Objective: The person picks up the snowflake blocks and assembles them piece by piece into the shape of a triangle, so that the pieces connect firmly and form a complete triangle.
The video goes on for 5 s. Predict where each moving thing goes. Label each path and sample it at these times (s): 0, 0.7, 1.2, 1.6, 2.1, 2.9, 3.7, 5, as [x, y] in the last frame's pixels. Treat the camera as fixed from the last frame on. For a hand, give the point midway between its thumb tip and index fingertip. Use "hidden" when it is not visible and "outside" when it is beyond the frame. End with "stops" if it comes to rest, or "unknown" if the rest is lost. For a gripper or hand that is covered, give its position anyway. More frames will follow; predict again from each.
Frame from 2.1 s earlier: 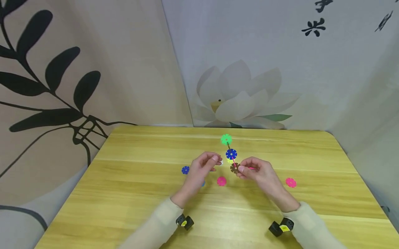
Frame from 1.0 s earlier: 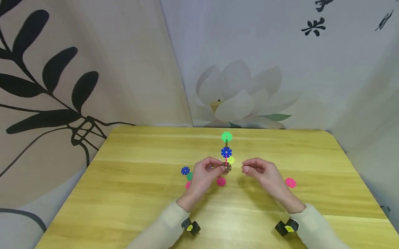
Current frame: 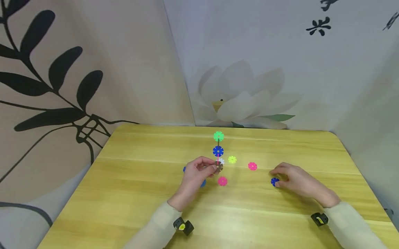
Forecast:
multicolored snowflake block chain: [218, 151] [221, 153] [222, 154] [224, 155] [226, 155] [229, 158] [227, 158] [225, 156]
dark blue snowflake block: [275, 182] [277, 181] [273, 177] [268, 173] [260, 174] [245, 175] [238, 174] [234, 174]
left hand: [212, 167] [214, 168] [216, 169] [218, 170] [219, 171] [222, 173] [222, 173] [220, 171]
right hand: [268, 179] [272, 181] [269, 176] [264, 172] [256, 174] [241, 175] [234, 176] [240, 175]

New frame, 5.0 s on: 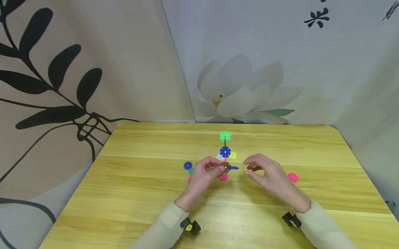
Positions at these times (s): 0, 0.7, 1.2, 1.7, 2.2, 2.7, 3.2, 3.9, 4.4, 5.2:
multicolored snowflake block chain: [225, 151] [222, 152] [219, 151] [219, 150] [218, 151] [220, 154] [222, 156] [224, 156] [224, 157] [219, 157]
pink snowflake block: [293, 178] [293, 178] [293, 178] [293, 177] [289, 175] [272, 170] [256, 170] [244, 169] [243, 168] [238, 169]
right hand: [240, 169] [270, 170] [287, 175] [288, 178] [283, 176] [266, 172] [250, 171] [239, 169] [238, 170] [233, 171]

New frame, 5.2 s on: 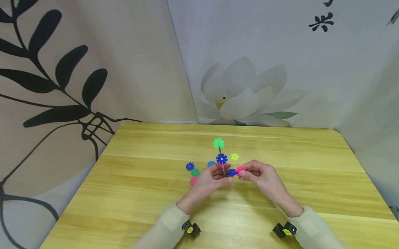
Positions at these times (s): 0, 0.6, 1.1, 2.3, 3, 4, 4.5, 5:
pink snowflake block: [241, 170] [234, 172] stops
pink snowflake block: [254, 161] [254, 161] [254, 161] [257, 165] [256, 168] [251, 171] [248, 173] [246, 172]
right hand: [235, 172] [244, 168] [254, 164] [253, 164] [254, 167] [247, 172] [244, 174] [242, 174]

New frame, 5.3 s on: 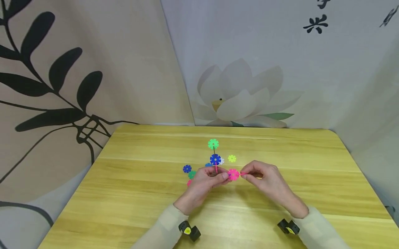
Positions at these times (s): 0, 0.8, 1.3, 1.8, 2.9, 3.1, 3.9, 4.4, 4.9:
multicolored snowflake block chain: [215, 160] [216, 156] [211, 160] [208, 168] [190, 169] [187, 170] [187, 167] [194, 166] [199, 167]
dark blue snowflake block: hidden [219, 174] [216, 172] [215, 174] [200, 173] [197, 173] [197, 171] [204, 172] [209, 173]
pink snowflake block: [233, 174] [228, 175] [225, 173] [224, 175] [209, 174] [205, 174] [206, 172] [212, 172] [217, 173]
pink snowflake block: [244, 174] [235, 176] [233, 175] [232, 176] [218, 175] [214, 175] [214, 173] [221, 174] [225, 176]
darker pink snowflake block: hidden hidden [223, 181] [223, 181] [223, 181] [223, 181] [225, 181] [234, 178] [236, 176]
left hand: [224, 174] [224, 174] [221, 175] [222, 176] [208, 174] [205, 174] [205, 172] [212, 172] [216, 174]
right hand: [239, 175] [235, 179] [233, 172] [232, 174] [226, 172] [224, 173] [221, 182] [230, 177] [233, 176]

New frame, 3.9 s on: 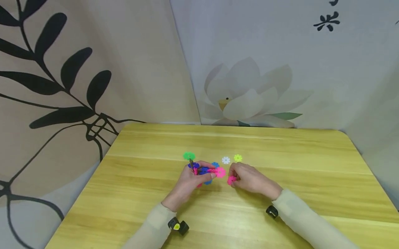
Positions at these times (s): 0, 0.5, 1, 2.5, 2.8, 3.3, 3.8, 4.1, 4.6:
multicolored snowflake block chain: [194, 166] [201, 165] [206, 166] [213, 168] [212, 168] [214, 168] [207, 168] [204, 168] [204, 167]
dark blue snowflake block: [203, 170] [210, 171] [215, 172] [221, 177] [220, 178] [221, 178] [216, 175] stops
pink snowflake block: [212, 171] [219, 171] [223, 173] [229, 178] [228, 178] [229, 178] [225, 176] [222, 176] [222, 174]
pink snowflake block: [220, 172] [227, 173] [232, 175] [237, 179] [237, 179] [237, 181] [233, 178] [230, 178] [230, 176]
darker pink snowflake block: [231, 181] [240, 177] [243, 176] [246, 178] [245, 179] [244, 179] [240, 179] [239, 177] [238, 176]
left hand: [211, 171] [218, 171] [222, 173] [229, 179] [228, 180] [228, 181] [223, 177] [221, 177] [220, 176]
right hand: [227, 181] [236, 176] [240, 176] [242, 179] [241, 179] [240, 181] [237, 174] [239, 164] [235, 155]

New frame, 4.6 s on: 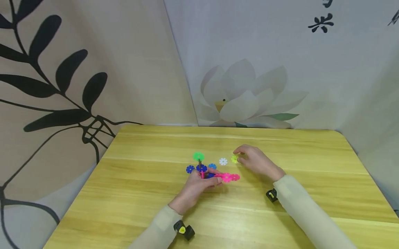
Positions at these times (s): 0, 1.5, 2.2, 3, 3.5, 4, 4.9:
dark blue snowflake block: [210, 176] [212, 174] [212, 174] [214, 175] [214, 175] [216, 176] [220, 180]
pink snowflake block: [219, 176] [221, 174] [220, 174] [222, 175] [223, 175] [224, 176] [228, 177]
yellow snowflake block: [235, 159] [245, 165] [248, 170] [249, 174] stops
right hand: [232, 157] [242, 164] [244, 169] [245, 172] [244, 173] [244, 173] [240, 167]

